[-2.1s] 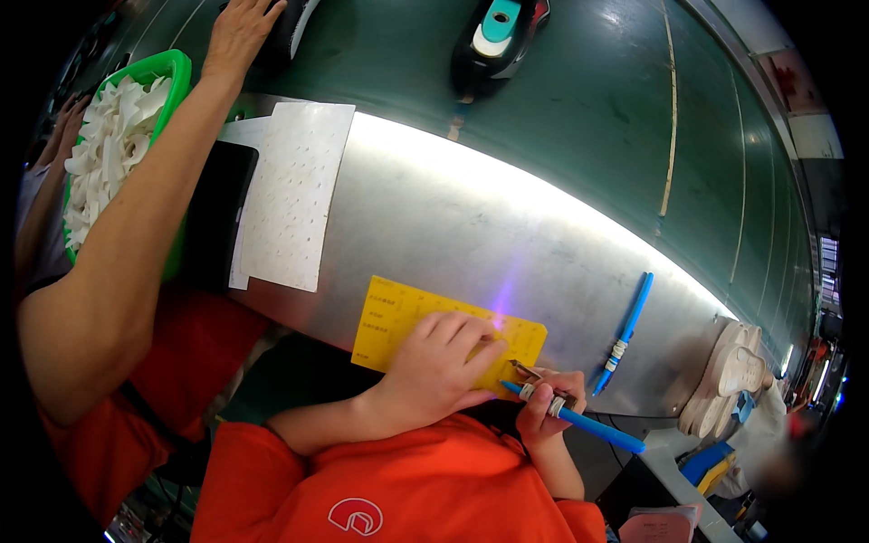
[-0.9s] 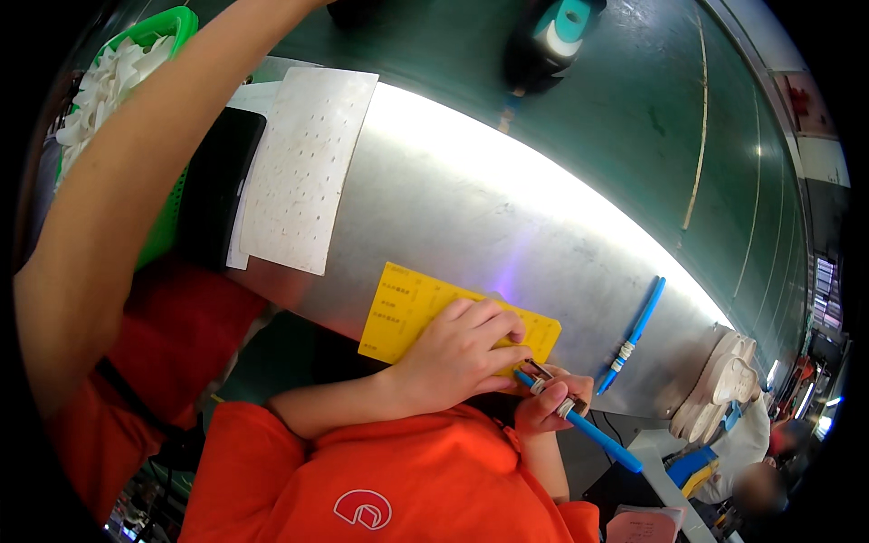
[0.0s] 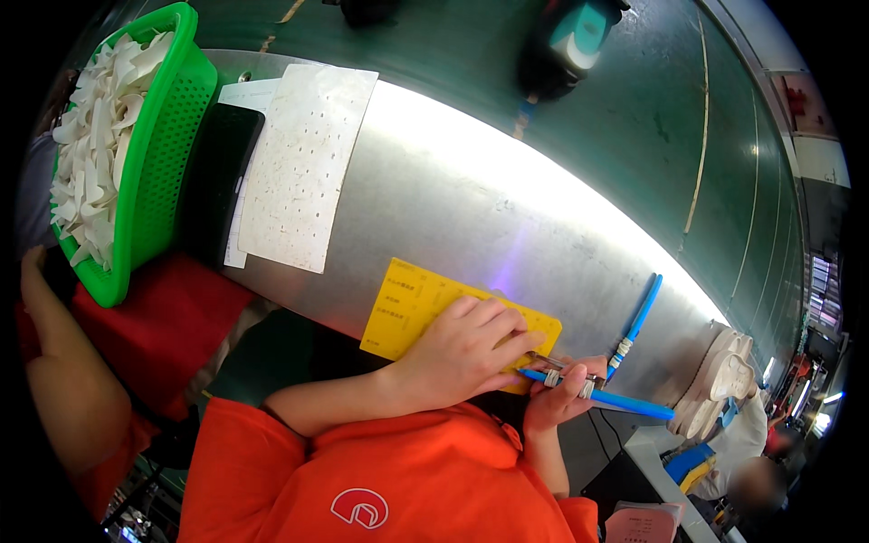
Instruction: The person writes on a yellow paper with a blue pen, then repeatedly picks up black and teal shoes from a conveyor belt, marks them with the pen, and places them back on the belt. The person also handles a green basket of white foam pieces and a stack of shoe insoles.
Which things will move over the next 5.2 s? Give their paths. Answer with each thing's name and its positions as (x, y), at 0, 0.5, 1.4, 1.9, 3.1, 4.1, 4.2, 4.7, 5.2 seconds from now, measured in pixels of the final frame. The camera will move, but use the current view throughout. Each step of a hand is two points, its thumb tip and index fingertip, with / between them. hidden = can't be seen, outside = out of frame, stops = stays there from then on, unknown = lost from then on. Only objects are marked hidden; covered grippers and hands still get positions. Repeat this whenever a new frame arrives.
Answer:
yellow paper card: (456, 322) (457, 322) (459, 316) (460, 316) (463, 318) (478, 331) (471, 341) (248, 188) (251, 192)
blue pen with rubber-banded guide: (593, 395) (588, 404) (580, 413) (584, 406) (578, 421) (601, 381) (604, 398) outside (588, 438)
left hand: (516, 376)/(530, 344) (516, 379)/(526, 336) (519, 378)/(530, 357) (522, 381)/(537, 353) (524, 385)/(540, 355) (470, 391)/(482, 378) (444, 385)/(465, 376) (258, 233)/(258, 196) (531, 441)/(548, 420)
right hand: (584, 369)/(570, 371) (577, 375)/(564, 375) (558, 379)/(553, 374) (562, 378)/(558, 373) (554, 387)/(562, 382) (587, 357)/(583, 356) (584, 376)/(586, 373) outside (543, 460)/(552, 444)

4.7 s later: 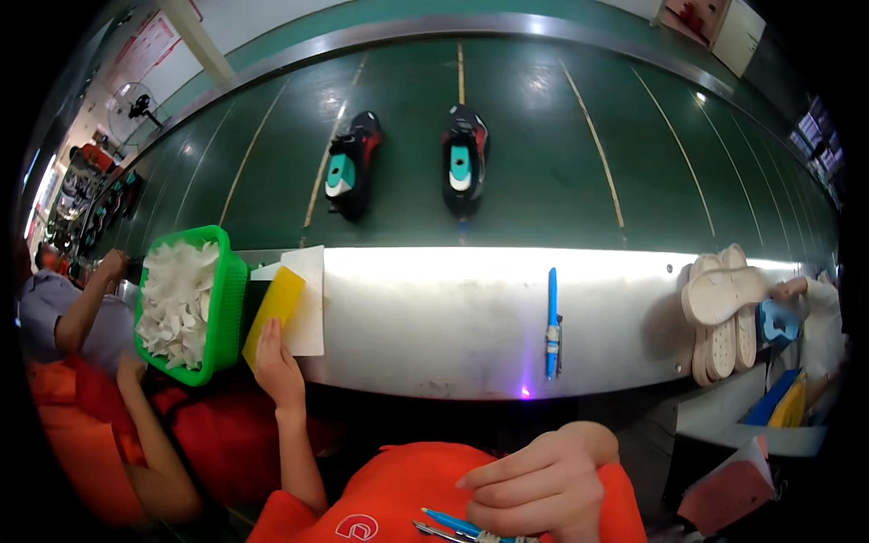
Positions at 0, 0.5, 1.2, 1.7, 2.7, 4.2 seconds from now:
blue pen with rubber-banded guide: (475, 532) (531, 412) (516, 377) (504, 369) (496, 354) (523, 371)
blue pen with rubber-banded guide: (553, 323) (553, 323) (553, 323) (553, 323) (558, 331) (538, 375)
left hand: (282, 338)/(279, 319) (473, 426)/(490, 410) (485, 419)/(499, 413) (481, 411)/(492, 402) (479, 394)/(488, 386) (497, 411)/(508, 392)
right hand: outside (486, 437)/(494, 425) (483, 398)/(486, 393) (569, 334)/(564, 326) (561, 336)/(568, 310) (510, 388)/(515, 351)

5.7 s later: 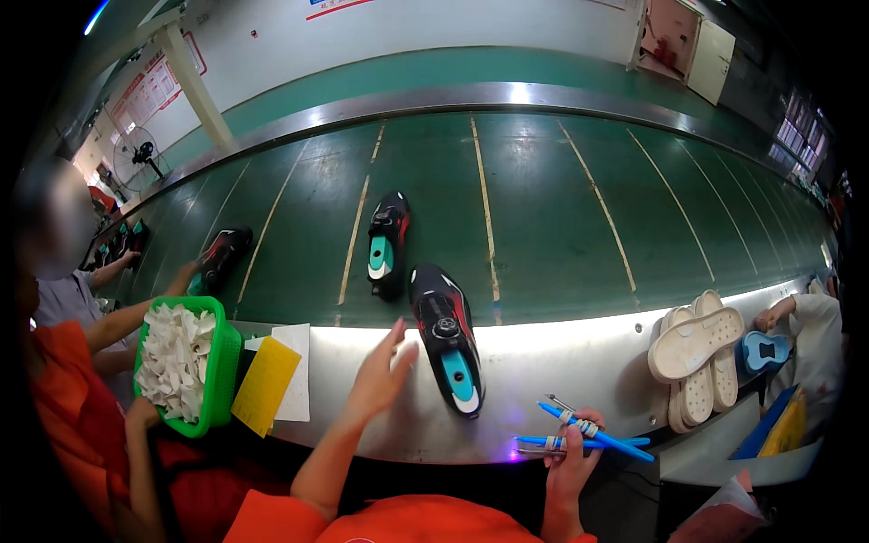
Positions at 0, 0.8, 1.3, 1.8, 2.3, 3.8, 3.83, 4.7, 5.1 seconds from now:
blue pen with rubber-banded guide: (577, 443) (597, 459) (559, 485) (544, 477) (550, 469) (549, 474) (551, 475) (580, 472) (620, 471)
blue pen with rubber-banded guide: (593, 432) (621, 450) (594, 480) (572, 470) (577, 462) (576, 465) (577, 466) (603, 466) (652, 461)
black shoe on teal last: (447, 339) (453, 390) (455, 419) (459, 413) (469, 409) (469, 413) (469, 413) (490, 419) (488, 422)
left hand: (423, 348)/(402, 321) (476, 368)/(473, 316) (495, 421)/(493, 376) (492, 414)/(492, 367) (499, 413)/(500, 363) (498, 418)/(498, 368) (497, 418)/(499, 368) (517, 425)/(523, 375) (520, 424)/(520, 378)
right hand: (570, 426)/(578, 416) (605, 444)/(614, 431) (575, 488)/(601, 470) (541, 466)/(583, 468) (551, 471)/(589, 466) (556, 476)/(594, 464) (559, 472)/(595, 461) (582, 447)/(621, 428) (642, 453)/(666, 428)

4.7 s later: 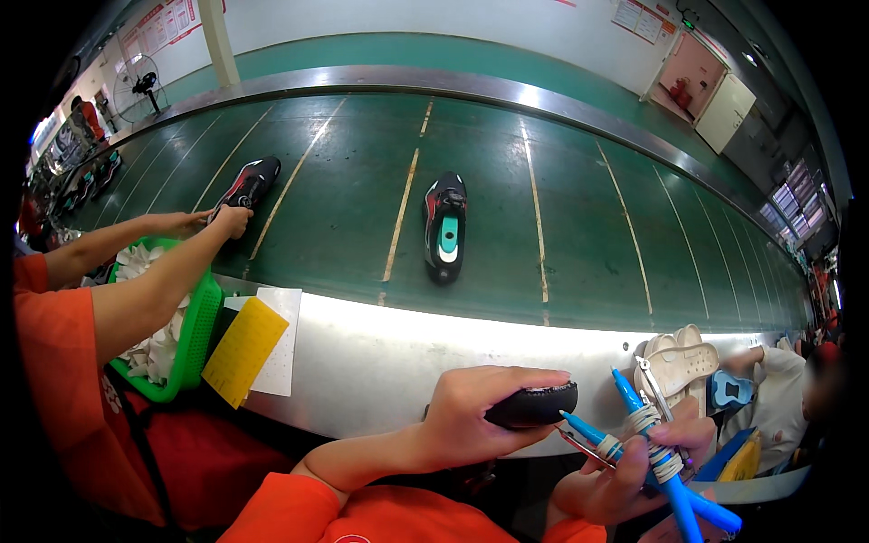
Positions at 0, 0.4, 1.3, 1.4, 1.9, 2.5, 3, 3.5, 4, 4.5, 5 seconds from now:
blue pen with rubber-banded guide: (631, 463) (649, 466) (594, 455) (594, 457) (601, 486) (610, 514) (598, 511) (598, 509) (597, 517) stops
blue pen with rubber-banded guide: (659, 455) (681, 455) (603, 446) (603, 447) (610, 480) (606, 520) (595, 517) (593, 517) (588, 526) stops
black shoe on teal last: (513, 415) (514, 418) (439, 408) (445, 409) (444, 406) (473, 443) (461, 442) (459, 443) (457, 445) stops
left hand: (544, 422)/(564, 375) (550, 422)/(565, 377) (455, 345)/(432, 308) (448, 384)/(420, 327) (436, 478)/(452, 490) (491, 494)/(519, 433) (483, 497)/(507, 429) (480, 506)/(503, 432) stops
right hand: (644, 439)/(661, 426) (673, 449)/(685, 432) (632, 434)/(593, 441) (633, 434)/(590, 443) (644, 464)/(598, 474) (637, 527)/(586, 506) (622, 521)/(574, 501) (618, 523)/(565, 502) (609, 539)/(560, 508) (610, 537)/(560, 510) outside/(554, 513)

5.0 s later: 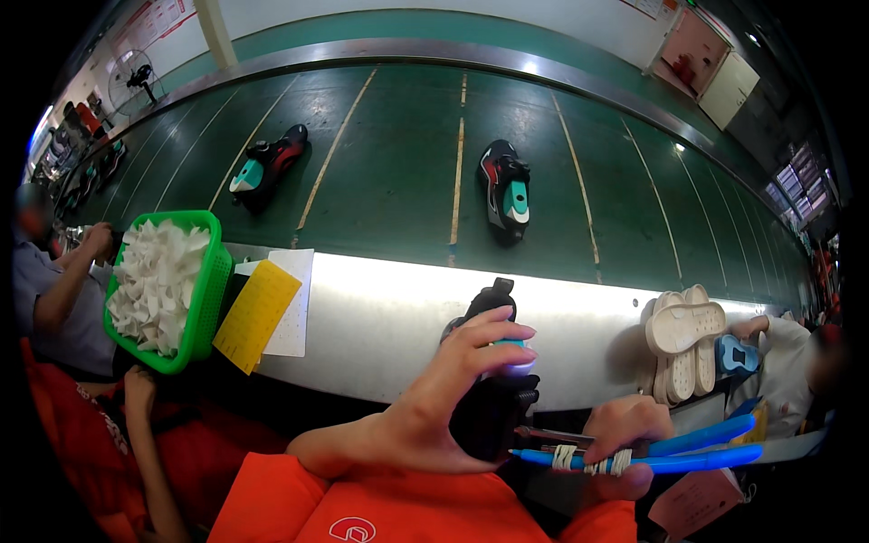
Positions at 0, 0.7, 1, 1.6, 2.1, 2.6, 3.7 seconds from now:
blue pen with rubber-banded guide: (645, 451) (691, 421) (628, 396) (608, 388) (594, 401) (604, 395) (614, 444)
blue pen with rubber-banded guide: (630, 464) (691, 427) (637, 387) (615, 381) (600, 392) (613, 389) (642, 458)
black shoe on teal last: (490, 373) (518, 371) (507, 353) (616, 234) (633, 234) stops
black shoe on teal last: (505, 191) (505, 191) (505, 191) (505, 191) (553, 180) (484, 306) (597, 367)
left hand: (510, 447)/(534, 354) (520, 438)/(556, 367) (480, 439)/(506, 461) (586, 301)/(608, 267) (534, 214)/(514, 171) (462, 397)/(440, 305) (577, 385)/(582, 336)
right hand: (634, 480)/(594, 448) (725, 421)/(679, 405) (657, 377)/(629, 381) (623, 372)/(603, 376) (596, 381)/(590, 382) (586, 382)/(604, 377) (630, 463)/(603, 448)

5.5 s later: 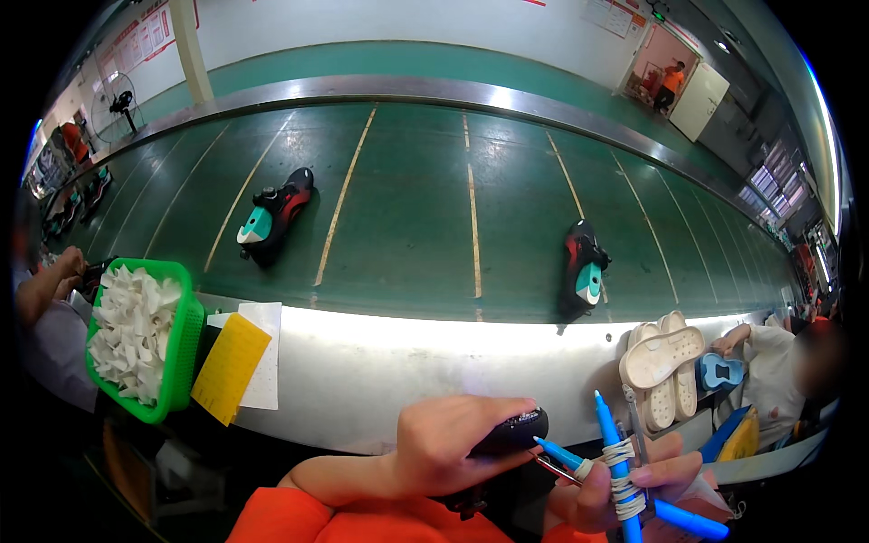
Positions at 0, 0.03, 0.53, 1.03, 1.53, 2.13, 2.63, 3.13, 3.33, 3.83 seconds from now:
blue pen with rubber-banded guide: (604, 481) (606, 481) (633, 463) (579, 460) (591, 473) (604, 512) (598, 514) (598, 518) stops
blue pen with rubber-banded guide: (621, 472) (622, 473) (654, 461) (587, 450) (597, 463) (604, 519) (596, 521) (595, 528) stops
black shoe on teal last: (496, 448) (496, 448) (487, 450) (437, 407) (439, 412) (457, 476) (450, 470) (448, 469) (445, 468) hidden
left hand: (528, 442)/(528, 405) (530, 442)/(528, 407) (529, 438)/(521, 404) (448, 331)/(422, 308) (443, 484)/(464, 505) (489, 507)/(510, 451) stops
right hand: (603, 446)/(622, 457) (607, 447)/(618, 453) (652, 438)/(656, 442) (602, 440)/(574, 444) (619, 442)/(591, 456) (606, 522)/(575, 506) (596, 524)/(575, 503) (589, 535)/(574, 508) stops

